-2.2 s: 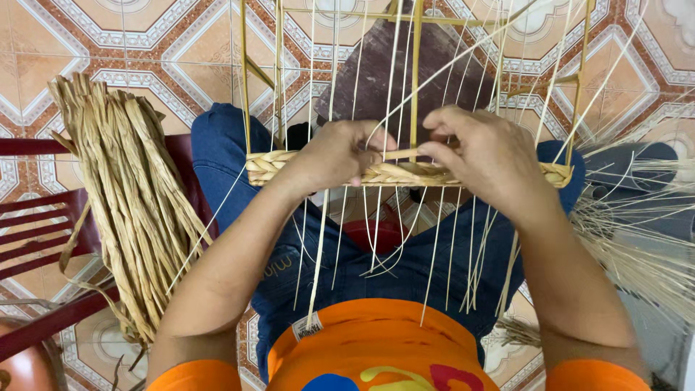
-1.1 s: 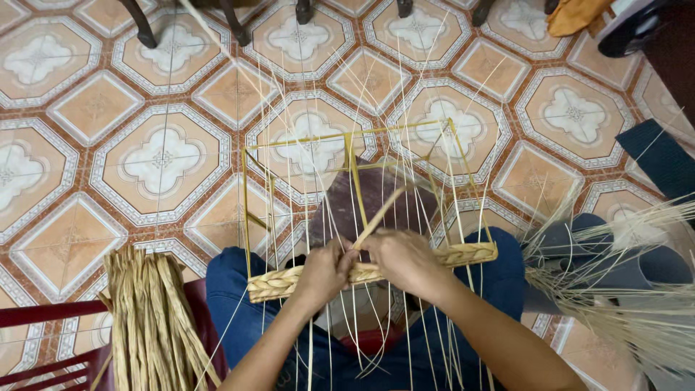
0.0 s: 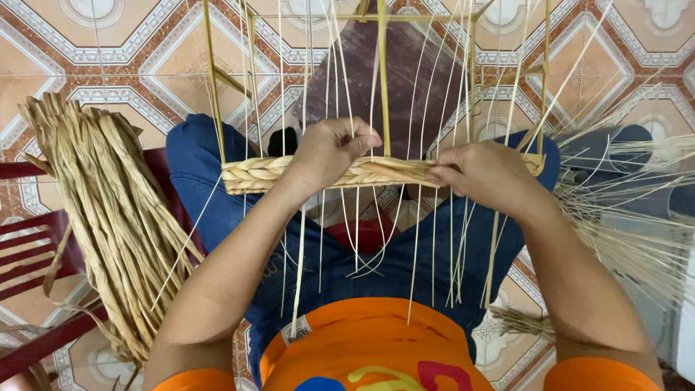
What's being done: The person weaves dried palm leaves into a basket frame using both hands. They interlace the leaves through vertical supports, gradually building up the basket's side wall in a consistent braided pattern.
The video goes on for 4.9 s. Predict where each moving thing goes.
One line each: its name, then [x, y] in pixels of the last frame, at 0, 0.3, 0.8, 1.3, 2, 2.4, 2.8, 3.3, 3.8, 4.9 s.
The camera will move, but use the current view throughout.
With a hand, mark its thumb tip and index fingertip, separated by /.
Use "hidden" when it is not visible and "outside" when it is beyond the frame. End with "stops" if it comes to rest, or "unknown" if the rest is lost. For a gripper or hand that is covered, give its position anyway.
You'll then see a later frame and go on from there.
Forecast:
tan dried palm leaf strip: [413, 174] [405, 172] [374, 118] [405, 129] [422, 195] [422, 195] [422, 195] [422, 195] [422, 195] [464, 222]
long dried palm leaf strip: hidden hidden hidden hidden hidden hidden [47, 228] [376, 245] [583, 122] [555, 146]
left hand: [377, 136]/[379, 135] [343, 119]/[337, 109] [378, 151]/[367, 162] [388, 154]/[385, 149] [76, 196]/[72, 191] [167, 200]/[141, 211] [67, 212]/[70, 214] [344, 277]/[339, 290] [393, 184]/[393, 164] [379, 158]/[374, 149]
right hand: [430, 173]/[437, 177] [420, 178]/[433, 165] [379, 123]/[380, 101] [402, 136]/[402, 116] [506, 226]/[503, 214] [509, 206]/[506, 194] [551, 183]/[547, 173] [492, 225]/[469, 188] unknown

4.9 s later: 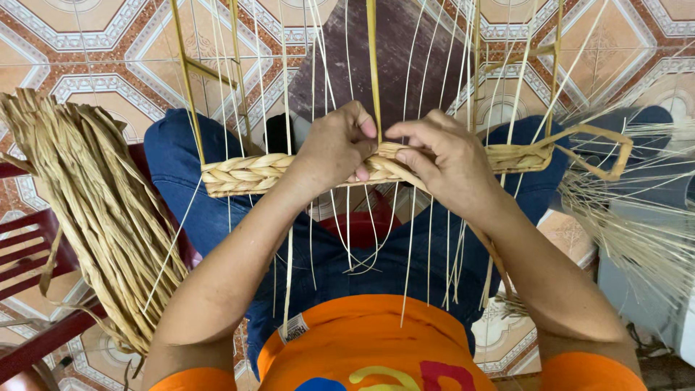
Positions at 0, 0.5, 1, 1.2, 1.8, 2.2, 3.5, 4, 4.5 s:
basket frame with braided wall: [378, 165] [378, 166] [376, 167] [378, 169] [370, 166] [373, 170] [367, 168] stops
tan dried palm leaf strip: [462, 215] [458, 214] [458, 214] [458, 214] [428, 131] [431, 66] hidden [481, 176] [481, 176]
long dried palm leaf strip: [565, 133] [564, 131] [565, 130] [564, 131] [578, 131] [593, 142] [589, 99] [472, 46] [534, 39]
left hand: [373, 146]/[368, 137] [369, 146]/[370, 135] [370, 139]/[367, 129] [376, 150]/[373, 139] [382, 153]/[384, 151] [388, 144]/[385, 144] [404, 157]/[403, 155] [401, 147]/[405, 141] [407, 141]/[402, 141]
right hand: [401, 154]/[397, 139] [390, 148]/[390, 142] [386, 147]/[385, 142] [393, 155]/[397, 144] [445, 154]/[444, 142] [424, 112]/[415, 115] [420, 151]/[421, 147] [420, 114]/[415, 107] [473, 112]/[469, 99]

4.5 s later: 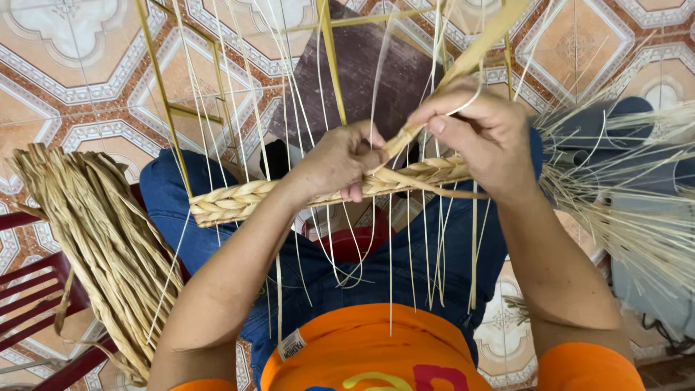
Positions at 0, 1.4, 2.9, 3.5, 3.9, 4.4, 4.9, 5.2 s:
tan dried palm leaf strip: [432, 189] [444, 173] [446, 174] [443, 175] [449, 167] [481, 164] stops
long dried palm leaf strip: [478, 49] [560, 107] [567, 96] [515, 147] [558, 152] [478, 67] [580, 111] [497, 156]
left hand: [383, 152]/[381, 153] [387, 144]/[388, 139] [399, 115]/[402, 122] [415, 144]/[407, 120] [416, 149]/[421, 153] [414, 153]/[415, 149] [417, 148]/[417, 151] [427, 149]/[440, 144]
right hand: [433, 122]/[426, 111] [457, 199]/[458, 171] [460, 162]/[474, 169] [459, 199]/[466, 175] [460, 180]/[463, 178] [428, 131]/[423, 126] [504, 98]/[479, 98] [487, 146]/[484, 138]

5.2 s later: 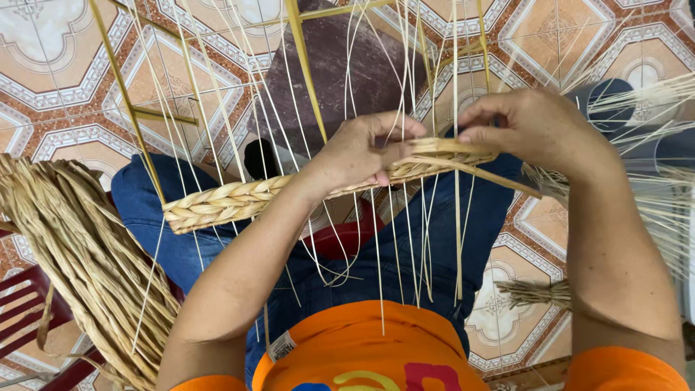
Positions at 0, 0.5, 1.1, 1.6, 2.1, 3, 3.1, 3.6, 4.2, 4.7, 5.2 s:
basket frame with braided wall: [332, 182] [329, 184] [331, 182] [329, 180] [334, 179] [350, 166] [350, 166] [350, 166] [329, 177] [330, 197] [324, 202]
tan dried palm leaf strip: [472, 169] [472, 169] [474, 90] [465, 129] [457, 158] hidden hidden hidden hidden hidden hidden
long dried palm leaf strip: [478, 147] [477, 148] [549, 151] [549, 151] [483, 147] [489, 180] stops
wide dried palm leaf strip: hidden hidden hidden hidden hidden hidden hidden hidden outside [605, 182] [494, 195]
left hand: [407, 144]/[420, 138] [381, 108]/[390, 115] [414, 141]/[415, 143] [414, 139]/[412, 138] [417, 125]/[426, 125] [109, 241]/[97, 250] [108, 236]/[91, 249] [87, 238]/[85, 243] [10, 270]/[15, 254] [420, 200]/[422, 181] [452, 211]/[465, 166]
right hand: [468, 137]/[465, 128] [478, 159]/[491, 158] [436, 138]/[438, 133] [427, 126]/[419, 124] [471, 152]/[489, 154] [492, 173]/[490, 166] [482, 175]/[482, 168] [465, 185]/[462, 171] [460, 161]/[454, 139] [657, 207]/[657, 174] [566, 284]/[577, 259]

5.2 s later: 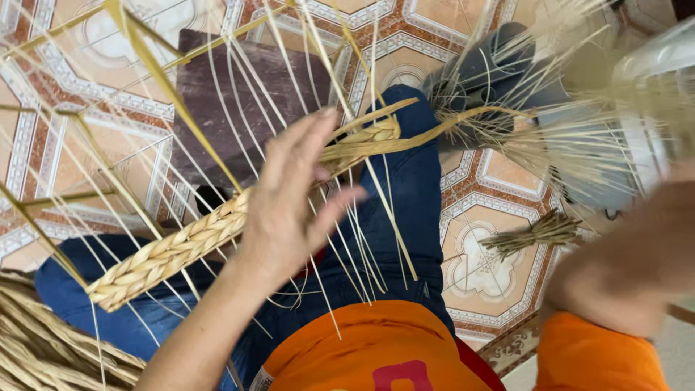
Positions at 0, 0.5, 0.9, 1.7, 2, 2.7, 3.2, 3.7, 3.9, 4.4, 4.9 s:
basket frame with braided wall: [248, 209] [236, 218] [238, 211] [230, 194] [249, 194] [251, 197] [247, 204] stops
long dried palm leaf strip: [418, 139] [418, 139] [418, 139] [418, 139] [418, 139] [418, 139] [418, 139] [418, 139] [453, 109] [452, 32] [342, 38]
wide dried palm leaf strip: [374, 145] [276, 190] [285, 185] [251, 177] [414, 148] [414, 81] [414, 72] [416, 77] [419, 78] [403, 103] [388, 127]
left hand: [350, 178]/[340, 131] [295, 179]/[306, 152] [294, 176]/[300, 154] [299, 177]/[286, 145] [418, 144]/[419, 108] [319, 126]/[316, 122] [315, 151]/[308, 147] [317, 140]/[312, 139] [317, 137]/[313, 129] [330, 128]/[331, 135] [324, 132]/[326, 129]
right hand: [462, 213]/[463, 186] [476, 176]/[467, 180] [497, 130]/[483, 128] [595, 142]/[589, 137] [455, 169]/[456, 122] [393, 80]/[386, 78] [330, 130]/[329, 118] [323, 145]/[332, 131] [351, 161]/[361, 145] [353, 112]/[348, 108] [349, 67]/[344, 63]

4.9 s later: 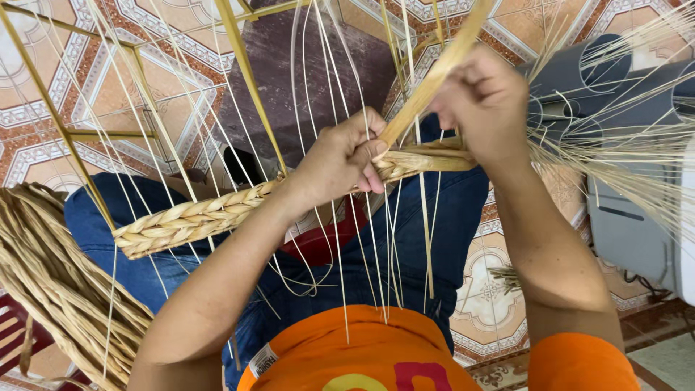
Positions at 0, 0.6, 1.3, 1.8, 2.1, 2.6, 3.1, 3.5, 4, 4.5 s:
long dried palm leaf strip: [451, 60] [472, 163] [472, 163] [468, 164] [475, 143] [487, 61] [512, 46] [616, 114] [507, 145] outside
wide dried palm leaf strip: [456, 155] [474, 118] [520, 44] [543, 101] [499, 157] stops
left hand: [387, 144]/[389, 140] [404, 139]/[412, 137] [396, 129]/[402, 135] [393, 131]/[390, 120] [415, 140]/[414, 141] [413, 136]/[403, 129] [415, 128]/[410, 129] [430, 139]/[434, 133] [396, 110]/[399, 107] [436, 138]/[435, 143]
right hand: [436, 85]/[431, 80] [465, 136]/[460, 112] [441, 126]/[442, 123] [451, 191]/[458, 150] [463, 140]/[457, 128] [431, 111]/[434, 114] [526, 104]/[515, 115] [454, 147]/[457, 123] [483, 140]/[486, 131] [501, 124]/[505, 111]

